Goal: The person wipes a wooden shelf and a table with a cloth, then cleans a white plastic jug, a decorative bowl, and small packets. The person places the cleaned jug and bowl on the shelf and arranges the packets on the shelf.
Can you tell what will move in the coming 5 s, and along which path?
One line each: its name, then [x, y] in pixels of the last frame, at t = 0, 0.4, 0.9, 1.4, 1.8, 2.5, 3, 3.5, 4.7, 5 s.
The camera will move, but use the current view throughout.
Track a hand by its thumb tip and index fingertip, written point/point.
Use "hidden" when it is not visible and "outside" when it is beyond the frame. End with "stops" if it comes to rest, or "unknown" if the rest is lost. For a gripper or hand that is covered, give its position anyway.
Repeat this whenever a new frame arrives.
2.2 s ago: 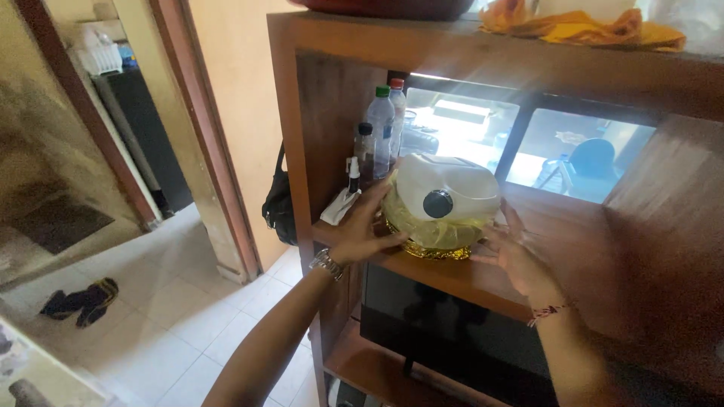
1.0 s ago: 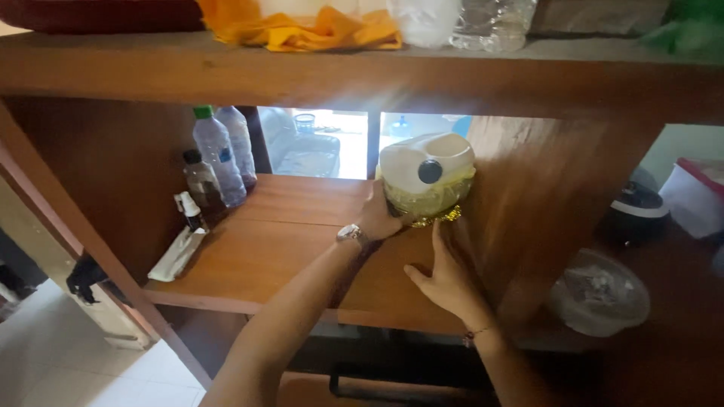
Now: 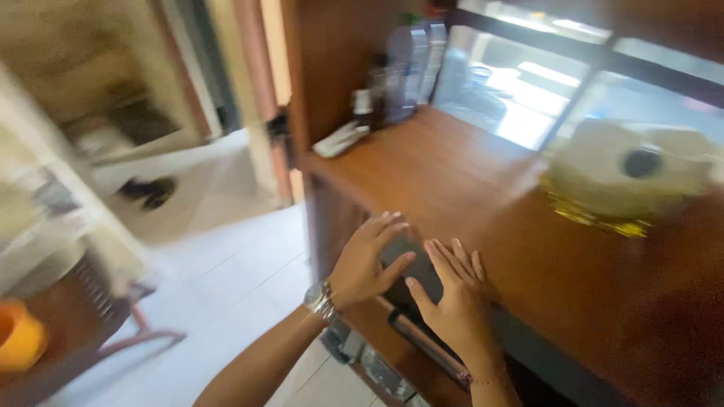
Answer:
left hand: [413, 259]/[408, 226] [129, 374]/[111, 344] outside outside unknown
right hand: [411, 282]/[424, 246] [169, 364]/[169, 315] outside outside outside outside outside outside unknown

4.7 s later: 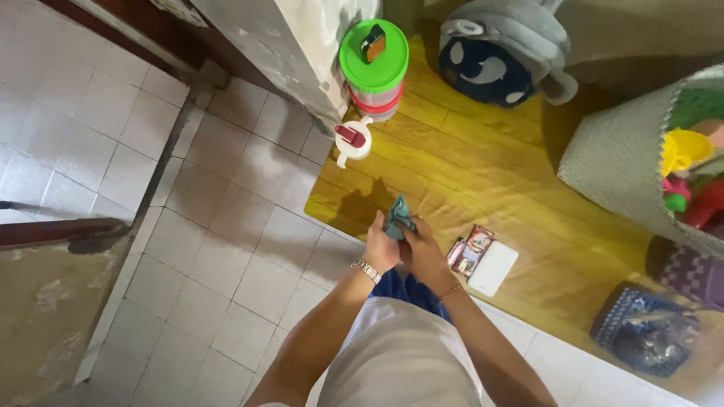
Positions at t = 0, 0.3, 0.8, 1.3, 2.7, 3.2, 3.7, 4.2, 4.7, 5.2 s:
teal cloth: [399, 218] [441, 235] [426, 215] [456, 244] [456, 227] [485, 236] [477, 241] [467, 235] [458, 256] [469, 262]
small light blue packet: [415, 228] [404, 223] hidden hidden [425, 209] stops
small red and pink packet: [456, 251] [456, 251] [456, 251] hidden hidden [441, 228] [460, 240] [453, 229] [416, 220] [419, 203]
left hand: [396, 214]/[410, 216] [393, 207]/[406, 205] [412, 210]/[417, 206] [388, 201]/[399, 206] [458, 238]/[455, 240] [443, 224]/[445, 221] [462, 243]/[458, 232] [452, 233]/[456, 230] [419, 214]/[418, 206] [420, 219]/[410, 195]
right hand: [402, 239]/[397, 218] [454, 239]/[446, 232] [431, 238]/[425, 229] [459, 248]/[457, 240] [468, 253]/[461, 230] [487, 250]/[482, 239] [465, 234]/[466, 248] [466, 244]/[472, 226] [455, 257]/[453, 245] [476, 254]/[474, 250]

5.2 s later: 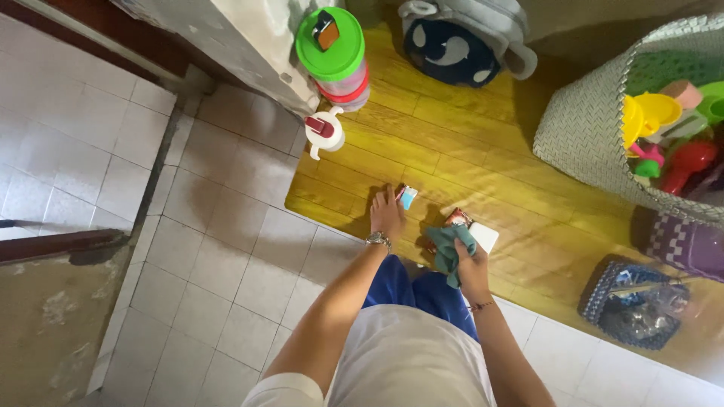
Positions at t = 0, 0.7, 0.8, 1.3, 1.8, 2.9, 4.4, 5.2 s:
teal cloth: [450, 248] [492, 257] [491, 253] [465, 216] [495, 250] [479, 243] [471, 235] [497, 214]
brown snack packet: [458, 219] [451, 229] [446, 223] [445, 228] [444, 235] [435, 232] [435, 215] [435, 215]
left hand: [402, 208]/[391, 184] [447, 245]/[435, 229] [443, 241]/[434, 231] [452, 234]/[461, 206] [446, 236]/[449, 211] [399, 207]/[435, 196] [454, 257]/[454, 233] [473, 254]/[467, 221]
right hand: [455, 238]/[454, 235] [505, 268]/[510, 256] [492, 264]/[509, 249] [472, 238]/[476, 219] [513, 240]/[509, 226] [484, 252]/[480, 242] [468, 265]/[466, 237] [487, 244]/[486, 217]

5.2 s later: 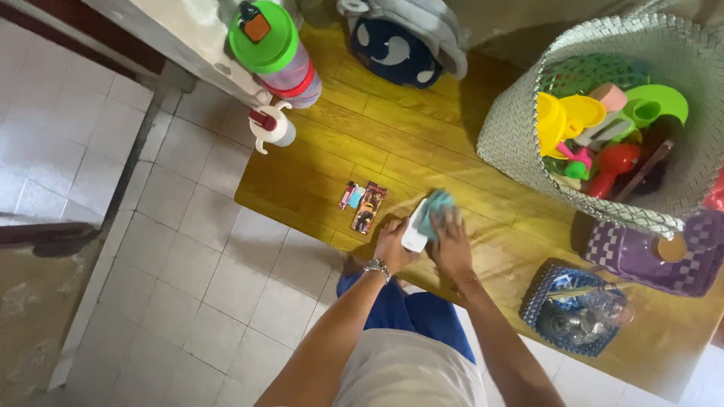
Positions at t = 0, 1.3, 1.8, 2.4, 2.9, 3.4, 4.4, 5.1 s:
teal cloth: [436, 213] [467, 205] [473, 218] [460, 244] [432, 252] [452, 247] [453, 236] [453, 236]
white power bank: [416, 227] [445, 241] [449, 244] [447, 227] [435, 227] [451, 233] [342, 225] [395, 243]
left hand: [414, 252]/[410, 219] [446, 261]/[453, 245] [449, 271]/[453, 265] [430, 237]/[426, 227] [427, 234]/[436, 222] [451, 240]/[438, 207] [370, 243]/[341, 218] [382, 214]/[368, 186]
right hand: [425, 242]/[424, 214] [447, 242]/[457, 208] [461, 225]/[470, 217] [462, 232]/[450, 237] [424, 276]/[429, 245] [445, 240]/[441, 249] [369, 240]/[368, 229] [405, 244]/[410, 243]

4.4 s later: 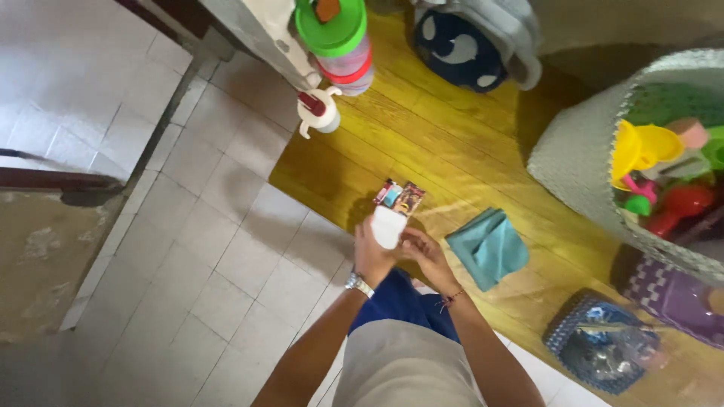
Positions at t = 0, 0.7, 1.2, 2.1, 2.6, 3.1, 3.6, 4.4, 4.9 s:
brown snack packet: [408, 200] [409, 202] [403, 215] outside outside outside outside hidden hidden
white power bank: [388, 227] [434, 257] [420, 295] outside outside outside outside hidden hidden
left hand: [402, 245]/[376, 215] [417, 217]/[406, 186] [407, 229]/[413, 207] outside outside outside outside unknown
right hand: [403, 241]/[402, 230] [435, 249]/[440, 249] [421, 290]/[430, 287] outside outside outside outside unknown

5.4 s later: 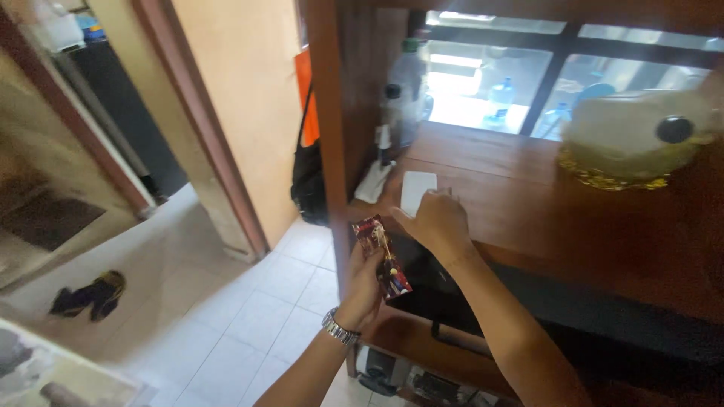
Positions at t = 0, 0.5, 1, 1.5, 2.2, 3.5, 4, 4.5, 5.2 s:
small red and pink packet: hidden hidden hidden hidden [441, 205] [468, 206] hidden hidden [438, 206]
brown snack packet: [380, 257] [371, 255] [386, 240] [448, 185] [475, 196] [485, 198] [467, 188] [442, 195] [440, 184]
white power bank: [417, 193] [400, 183] [407, 181] stops
left hand: [389, 248]/[388, 233] [374, 250]/[366, 228] [387, 234]/[384, 220] [468, 215]/[439, 177] [448, 224]/[446, 203] [460, 204]/[461, 206] [445, 208]/[446, 201] [431, 206]/[428, 197] [439, 198]/[434, 195]
right hand: [394, 207]/[437, 205] [383, 195]/[421, 192] [409, 246]/[411, 228] [454, 206]/[452, 191] [484, 198]/[488, 190] [496, 205]/[491, 191] [469, 194]/[474, 181] [454, 194]/[459, 185] [443, 219]/[447, 205]

